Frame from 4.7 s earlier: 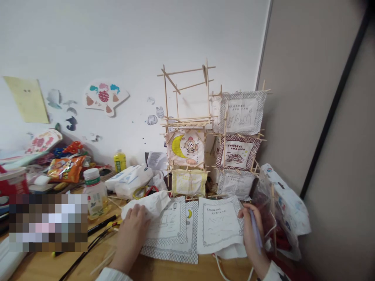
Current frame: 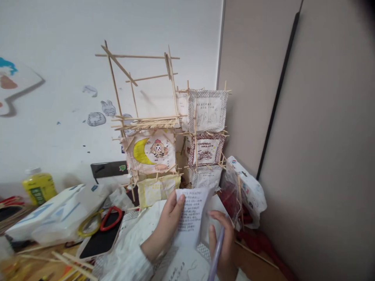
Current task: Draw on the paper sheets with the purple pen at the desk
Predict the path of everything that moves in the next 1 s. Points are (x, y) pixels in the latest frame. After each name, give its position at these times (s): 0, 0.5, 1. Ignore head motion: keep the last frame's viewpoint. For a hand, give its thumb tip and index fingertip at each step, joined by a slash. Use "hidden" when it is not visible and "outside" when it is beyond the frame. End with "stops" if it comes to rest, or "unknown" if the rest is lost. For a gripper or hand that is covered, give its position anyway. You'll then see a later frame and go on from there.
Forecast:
purple pen: (217, 253) (203, 245) (199, 234)
folded white note with handwriting: (192, 216) (203, 189) (197, 199)
left hand: (185, 194)/(186, 198) (175, 177)/(177, 178) (184, 215)/(183, 199)
right hand: (212, 225)/(213, 216) (201, 221)/(196, 211) (202, 217)/(197, 207)

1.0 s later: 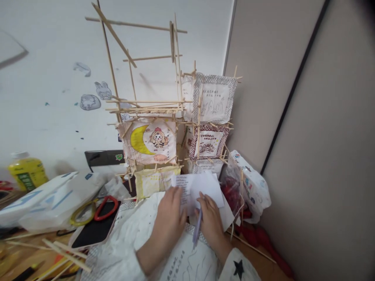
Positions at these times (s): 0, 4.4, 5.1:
purple pen: (197, 226) (194, 248) (194, 252)
paper sheet with line drawing and patterned border: (187, 261) outside outside
left hand: (183, 208)/(182, 191) outside outside
right hand: (201, 210)/(196, 200) (171, 260)/(171, 262) (170, 263)/(180, 270)

